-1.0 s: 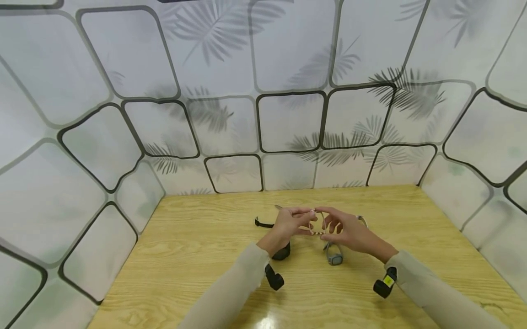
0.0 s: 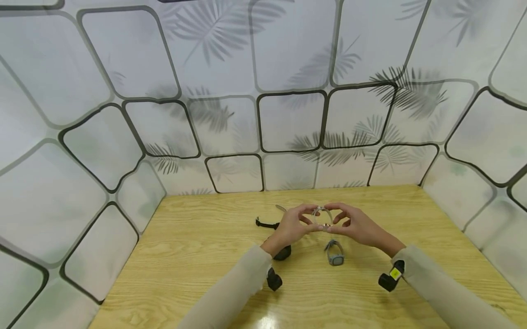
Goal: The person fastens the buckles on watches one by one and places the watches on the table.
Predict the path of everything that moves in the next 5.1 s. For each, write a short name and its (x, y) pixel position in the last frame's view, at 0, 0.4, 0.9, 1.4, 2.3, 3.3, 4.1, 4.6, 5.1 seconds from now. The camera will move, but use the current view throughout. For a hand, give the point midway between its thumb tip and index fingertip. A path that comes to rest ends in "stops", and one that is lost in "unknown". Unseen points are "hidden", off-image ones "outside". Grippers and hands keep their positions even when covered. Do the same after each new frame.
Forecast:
left hand: (321, 216) (324, 212) (329, 215) (330, 222) (330, 217) (281, 203) (260, 219) (264, 222) (270, 219)
right hand: (325, 217) (328, 212) (330, 215) (332, 220) (331, 219) (312, 207) (290, 210) (284, 213) (282, 215)

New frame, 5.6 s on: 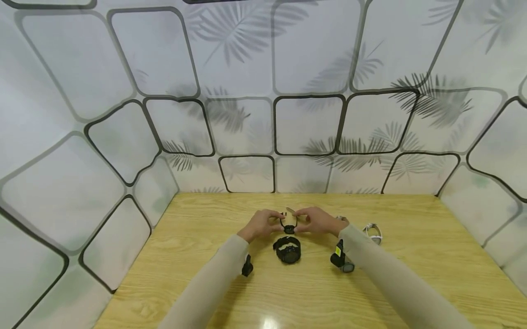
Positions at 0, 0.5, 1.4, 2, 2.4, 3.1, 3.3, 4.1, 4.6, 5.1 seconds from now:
small black watch with thin strap: (289, 223) (289, 223) (292, 218) (291, 219) (291, 220) (292, 220) (293, 216) (297, 218) (297, 221) (299, 225)
left hand: (284, 223) (285, 224) (287, 216) (286, 216) (286, 214) (287, 212) (287, 208) (291, 209) stops
right hand: (292, 222) (293, 223) (298, 215) (296, 216) (295, 218) (298, 215) (300, 211) (303, 204) (305, 205) (305, 210)

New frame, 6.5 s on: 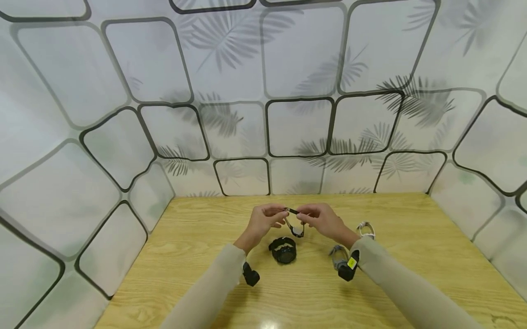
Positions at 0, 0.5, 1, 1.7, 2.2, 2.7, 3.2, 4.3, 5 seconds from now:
small black watch with thin strap: (296, 225) (295, 225) (296, 225) (294, 224) (293, 225) (283, 222) stops

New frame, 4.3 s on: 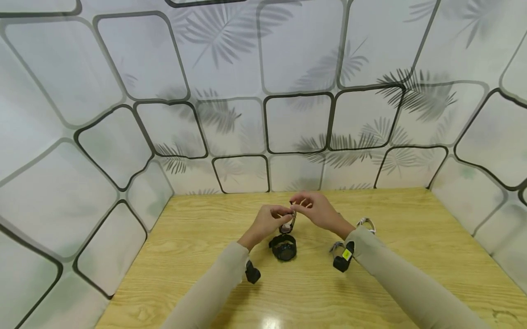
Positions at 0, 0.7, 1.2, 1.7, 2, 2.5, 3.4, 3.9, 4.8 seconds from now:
right hand: (289, 205) (291, 203) (290, 204) (292, 204) (291, 205) (292, 208) (293, 210) (297, 215) (300, 218)

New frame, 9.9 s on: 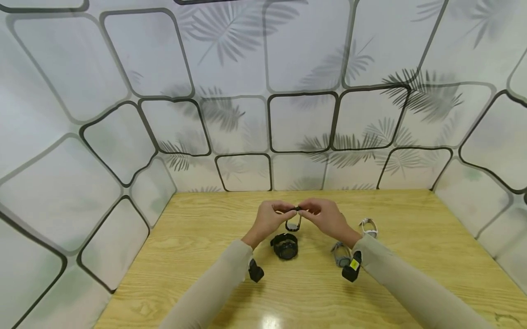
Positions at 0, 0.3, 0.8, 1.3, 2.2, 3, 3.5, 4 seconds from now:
small black watch with thin strap: (293, 221) (297, 222) (297, 220) (295, 218) (298, 213) (296, 214) (292, 211) (289, 209)
left hand: (296, 210) (297, 211) (295, 210) (292, 209) (297, 211) (292, 215) (288, 210) (286, 208)

